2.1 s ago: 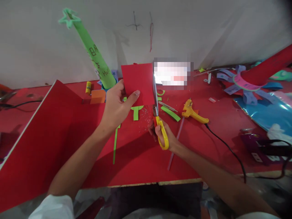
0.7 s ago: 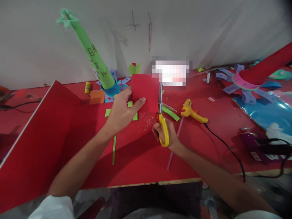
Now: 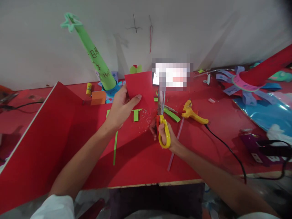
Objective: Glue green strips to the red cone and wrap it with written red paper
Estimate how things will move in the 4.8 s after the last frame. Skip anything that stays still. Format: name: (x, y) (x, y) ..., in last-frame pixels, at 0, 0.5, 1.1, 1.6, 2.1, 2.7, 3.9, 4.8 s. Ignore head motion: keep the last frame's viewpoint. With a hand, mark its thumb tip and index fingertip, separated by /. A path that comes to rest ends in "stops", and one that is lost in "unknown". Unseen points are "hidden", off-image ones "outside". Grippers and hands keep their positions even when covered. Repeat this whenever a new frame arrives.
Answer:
small red paper sheet: (140, 91) (141, 91) (142, 92) (138, 88) (137, 89) (134, 86) (126, 81) (125, 80)
scissors with yellow and red handles: (162, 117) (159, 116) (159, 116) (157, 116) (157, 117) (155, 119) (153, 120) (152, 120)
left hand: (143, 95)/(142, 86) (144, 96)/(142, 89) (143, 96)/(143, 91) (142, 93)/(140, 88) (141, 93)/(140, 89) (138, 91)/(136, 85) (131, 86)/(129, 81) (131, 85)/(129, 80)
right hand: (159, 123)/(154, 126) (158, 123)/(153, 127) (153, 122)/(155, 128) (155, 123)/(151, 127) (152, 124)/(154, 129) (152, 126)/(152, 130) (151, 127)/(152, 131) (148, 129)/(152, 132)

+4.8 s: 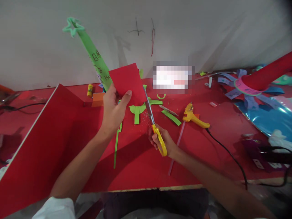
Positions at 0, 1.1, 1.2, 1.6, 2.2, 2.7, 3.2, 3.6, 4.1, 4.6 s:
small red paper sheet: (127, 85) (135, 92) (135, 92) (135, 93) (140, 96) (140, 98) (138, 100) (138, 100) (140, 103) (129, 95)
left hand: (133, 90)/(131, 84) (140, 95)/(139, 90) (140, 94)/(138, 91) (138, 94)/(137, 93) (143, 97)/(141, 98) (144, 97)/(142, 95) (140, 96)/(138, 97) (141, 96)/(139, 97) (143, 97)/(140, 99) (134, 89)/(131, 88)
right hand: (149, 134)/(153, 136) (153, 131)/(152, 135) (153, 132)/(152, 135) (152, 131)/(153, 135) (155, 132)/(151, 133) (156, 129)/(155, 134) (154, 131)/(153, 136) (151, 132)/(153, 136) (155, 130)/(153, 134) (156, 132)/(148, 137)

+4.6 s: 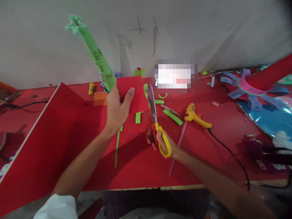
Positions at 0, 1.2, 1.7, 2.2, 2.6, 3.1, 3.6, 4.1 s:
small red paper sheet: (131, 94) (138, 99) (128, 92) (129, 92) (128, 92) (117, 86) (115, 86) (112, 84)
scissors with yellow and red handles: (156, 123) (156, 122) (154, 124) (153, 126) (153, 126) (152, 129) stops
left hand: (136, 88)/(133, 87) (141, 94)/(139, 93) (132, 89)/(132, 86) (133, 89)/(132, 87) (133, 89)/(131, 89) (125, 82)/(122, 83) (123, 82)/(120, 82) (120, 80)/(117, 80)
right hand: (157, 131)/(149, 136) (152, 131)/(153, 135) (155, 133)/(149, 136) (152, 135)/(152, 137) (151, 134)/(153, 137) (152, 140)/(146, 141) stops

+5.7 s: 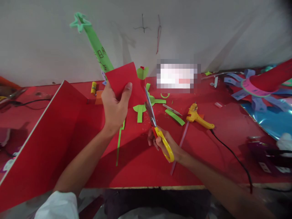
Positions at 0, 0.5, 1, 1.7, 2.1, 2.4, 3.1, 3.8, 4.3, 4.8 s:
small red paper sheet: (125, 85) (126, 86) (123, 85) (124, 86) (130, 89) (126, 87) (140, 96) stops
left hand: (133, 83)/(128, 82) (134, 83)/(128, 84) (131, 82)/(128, 85) (131, 83)/(129, 85) (137, 86)/(134, 87) (134, 84)/(131, 85) (147, 93)/(143, 92) stops
right hand: (157, 138)/(150, 138) (156, 137)/(151, 138) (154, 136)/(154, 139) (148, 138)/(153, 139) (156, 136)/(151, 139) (156, 138)/(149, 139) (160, 133)/(152, 136) (158, 134)/(152, 135) (155, 133)/(155, 136) (158, 133)/(152, 134)

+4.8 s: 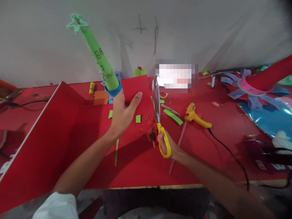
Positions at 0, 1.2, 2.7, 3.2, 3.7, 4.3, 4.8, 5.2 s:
small red paper sheet: (136, 95) (117, 84) (119, 84) (118, 83) (119, 84) (121, 83) (129, 89) (134, 92)
scissors with yellow and red handles: (158, 123) (152, 128) (153, 127) (153, 127) (153, 127) (153, 127) (154, 127) (156, 127)
left hand: (143, 92)/(141, 90) (122, 81)/(122, 81) (125, 82)/(123, 82) (125, 81)/(122, 80) (131, 84)/(124, 79) (138, 89)/(125, 77) (145, 95)/(133, 82) (149, 97)/(138, 84)
right hand: (156, 133)/(150, 134) (152, 138)/(149, 139) (152, 138)/(152, 139) (149, 136)/(153, 139) (146, 136)/(152, 138) (151, 137)/(152, 139) (154, 137)/(150, 138) (153, 136)/(151, 137)

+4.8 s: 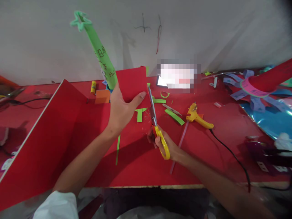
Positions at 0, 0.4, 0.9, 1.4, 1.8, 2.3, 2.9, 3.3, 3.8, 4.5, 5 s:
small red paper sheet: (131, 88) (137, 91) (137, 92) (144, 97) (144, 97) (150, 102) (150, 102) (142, 95) (134, 89) (142, 95) (148, 101)
scissors with yellow and red handles: (156, 127) (158, 126) (158, 127) (161, 125) (161, 125) (164, 123) (164, 124) (162, 124) (159, 128) (160, 127) (164, 125)
left hand: (147, 95)/(136, 81) (152, 96)/(140, 83) (152, 97)/(140, 86) (158, 101)/(147, 91) (159, 102)/(149, 93) (162, 105)/(153, 96) (162, 106)/(153, 95) (154, 99)/(146, 89) (147, 91)/(138, 80) (154, 99)/(147, 90) (161, 105)/(153, 96)
right hand: (156, 137)/(151, 138) (155, 135)/(152, 136) (150, 137)/(153, 138) (158, 134)/(154, 136) (158, 134)/(154, 136) (161, 132)/(156, 134) (165, 135)/(154, 134) (162, 135)/(154, 136) (163, 141)/(151, 141) (164, 138)/(150, 138) (169, 137)/(152, 135)

